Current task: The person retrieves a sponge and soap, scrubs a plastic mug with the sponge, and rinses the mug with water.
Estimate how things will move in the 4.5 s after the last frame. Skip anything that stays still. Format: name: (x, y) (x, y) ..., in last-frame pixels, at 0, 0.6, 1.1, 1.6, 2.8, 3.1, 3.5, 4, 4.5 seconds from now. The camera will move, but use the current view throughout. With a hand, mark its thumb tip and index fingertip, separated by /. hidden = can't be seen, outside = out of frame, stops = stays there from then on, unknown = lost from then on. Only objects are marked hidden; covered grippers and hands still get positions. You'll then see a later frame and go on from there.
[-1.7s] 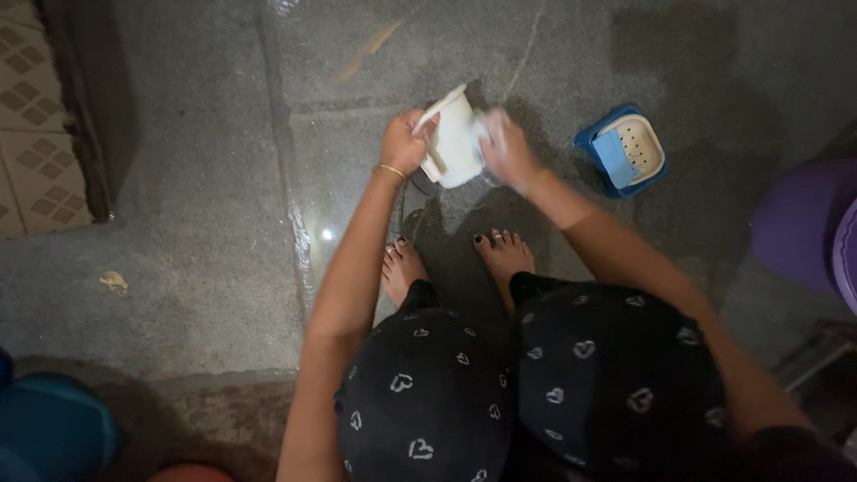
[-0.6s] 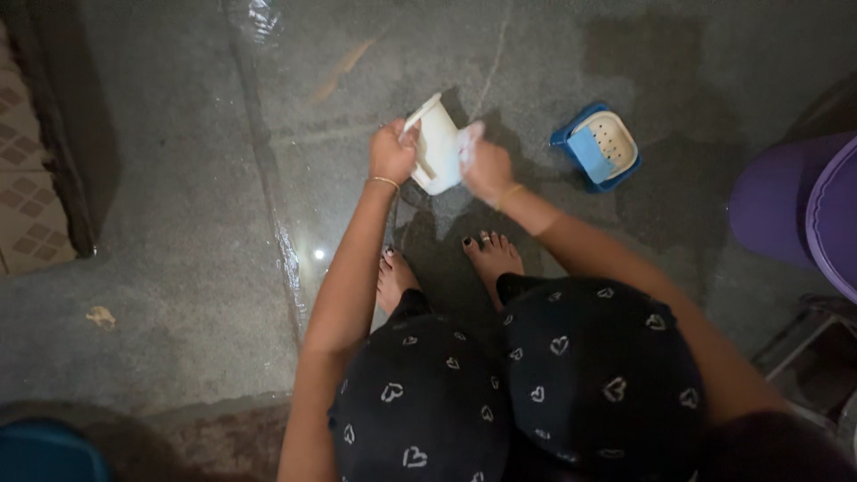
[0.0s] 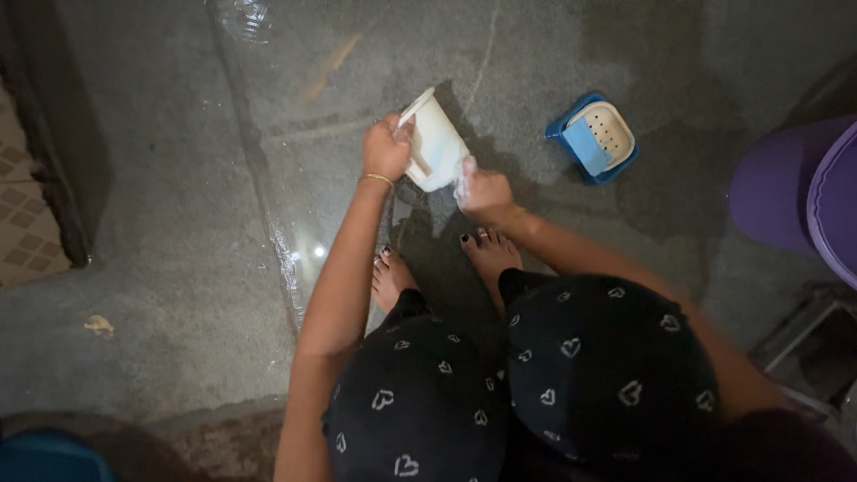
white plastic mug: (433, 141) (429, 139) (429, 128) (432, 127) (608, 120) (755, 136) (742, 192) (757, 78) (698, 111)
green scrub sponge: (463, 179) (459, 113) (424, 148) (451, 160) (564, 211) stops
purple bucket: (803, 195) (803, 195) (803, 195) (803, 195) (803, 195) (803, 195) (803, 195) (803, 195) outside
left hand: (410, 117)/(405, 124) (393, 118)/(403, 132) (392, 111)/(402, 132) (391, 106)/(398, 124) (602, 120)/(594, 105) (737, 163)/(735, 151) (682, 217)/(670, 213) (746, 111)/(729, 110) (697, 117)/(692, 99)
right hand: (459, 180)/(463, 169) (449, 115)/(441, 103) (430, 167)/(412, 149) (457, 165)/(433, 147) (736, 267)/(724, 259) (712, 272)/(703, 259) (742, 260)/(719, 249) (776, 305)/(761, 293) outside

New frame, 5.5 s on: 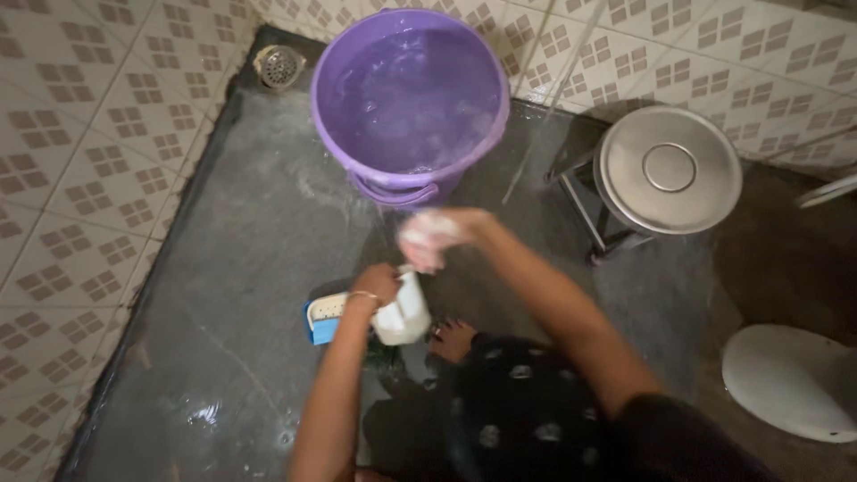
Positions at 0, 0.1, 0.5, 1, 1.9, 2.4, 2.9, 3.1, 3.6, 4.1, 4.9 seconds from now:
white plastic mug: (403, 308) (431, 303) (497, 207) (532, 166) (515, 159) (526, 161) (515, 171) (515, 165) (516, 160) (536, 150) (512, 175)
left hand: (400, 284)/(396, 280) (430, 280)/(429, 276) (498, 203)/(491, 192) (523, 148)/(516, 148) (496, 172)/(486, 170) (495, 178)/(503, 167) (488, 196)/(499, 183) (485, 190)/(498, 179) (526, 172)/(526, 167) (527, 181)/(523, 170) (507, 208)/(503, 205)
right hand: (405, 249)/(404, 263) (461, 232)/(459, 244) (516, 152)/(511, 152) (530, 130)/(527, 135) (534, 117)/(532, 109) (537, 97)/(540, 107) (531, 122)/(526, 118) (534, 124)/(529, 118) (527, 123)/(523, 117) (527, 106)/(525, 102) (528, 143)/(529, 138)

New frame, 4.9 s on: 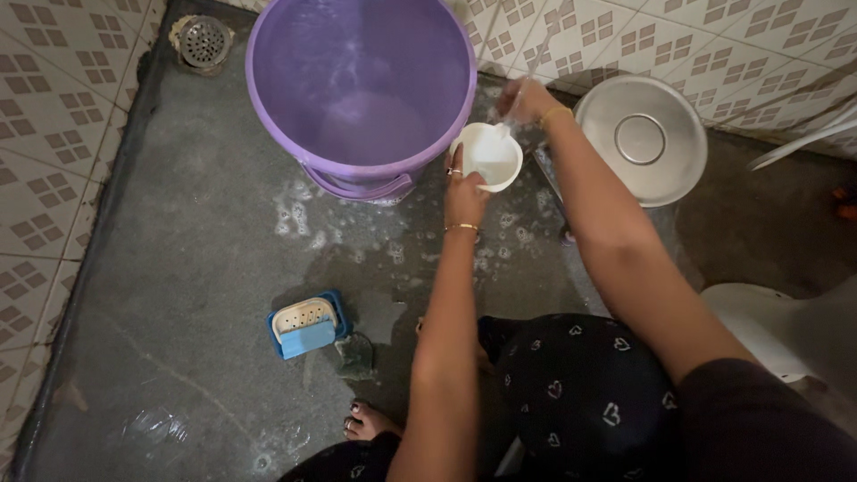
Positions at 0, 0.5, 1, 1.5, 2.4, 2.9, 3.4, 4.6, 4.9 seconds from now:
white plastic mug: (487, 158) (484, 174) (469, 192) (473, 174) (473, 174) (473, 174) (473, 174) (495, 101) (499, 123)
left hand: (487, 192)/(482, 188) (483, 206)/(477, 204) (476, 214)/(473, 208) (493, 221)/(493, 191) (522, 80)/(503, 63) (530, 77)/(532, 43) (494, 137)/(490, 139) (518, 84)/(527, 92) (484, 73)/(526, 80)
right hand: (503, 116)/(504, 110) (499, 157)/(508, 140) (494, 131)/(488, 124) (492, 105)/(489, 111) (492, 57)/(491, 65) (520, 62)/(514, 62) (536, 20)/(530, 25) (521, 65)/(511, 70) (522, 67)/(510, 72)

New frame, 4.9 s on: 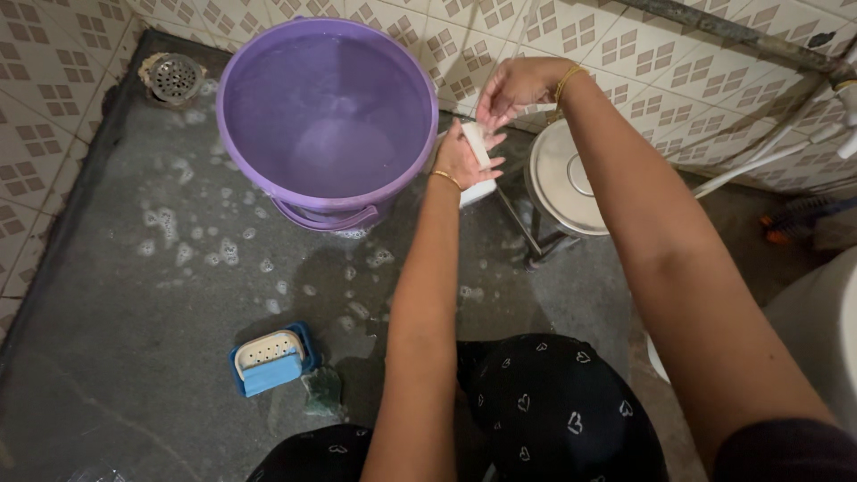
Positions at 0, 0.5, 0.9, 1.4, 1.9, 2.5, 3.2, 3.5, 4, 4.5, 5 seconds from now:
white plastic mug: (473, 163) (477, 111) (461, 169) (372, 307) (238, 446) outside outside outside outside outside outside
green scrub sponge: (323, 392) (323, 392) (323, 392) (323, 392) outside (259, 389) (1, 393) outside outside outside outside
left hand: (458, 116)/(495, 126) (505, 155)/(517, 145) (487, 217)/(498, 208) (446, 293)/(441, 294) (308, 402)/(262, 408) (152, 383)/(124, 364) outside outside outside outside outside
right hand: (495, 116)/(484, 119) (475, 61)/(491, 77) (459, 113)/(453, 109) (477, 247)/(485, 245) (321, 377)/(318, 363) (314, 271)/(296, 263) (120, 285)/(94, 253) (59, 384)/(39, 353) (40, 358)/(20, 338) (19, 359)/(25, 349) (10, 413)/outside

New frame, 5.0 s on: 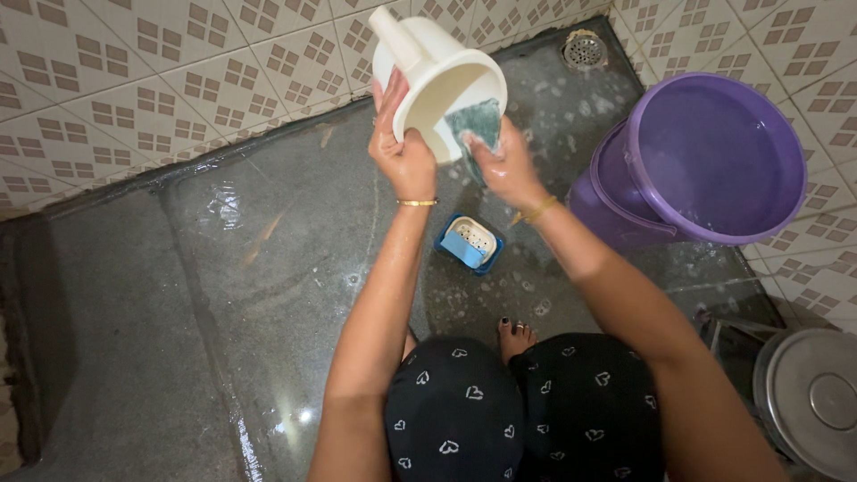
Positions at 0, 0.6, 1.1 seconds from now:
white plastic mug: (439, 87) (447, 94) (445, 106)
green scrub sponge: (475, 129) (489, 127) (567, 122)
left hand: (414, 120)/(416, 78) (422, 121)/(423, 79) (420, 142)/(406, 93)
right hand: (464, 138)/(462, 115) (474, 141)/(471, 131) (558, 126)/(544, 133)

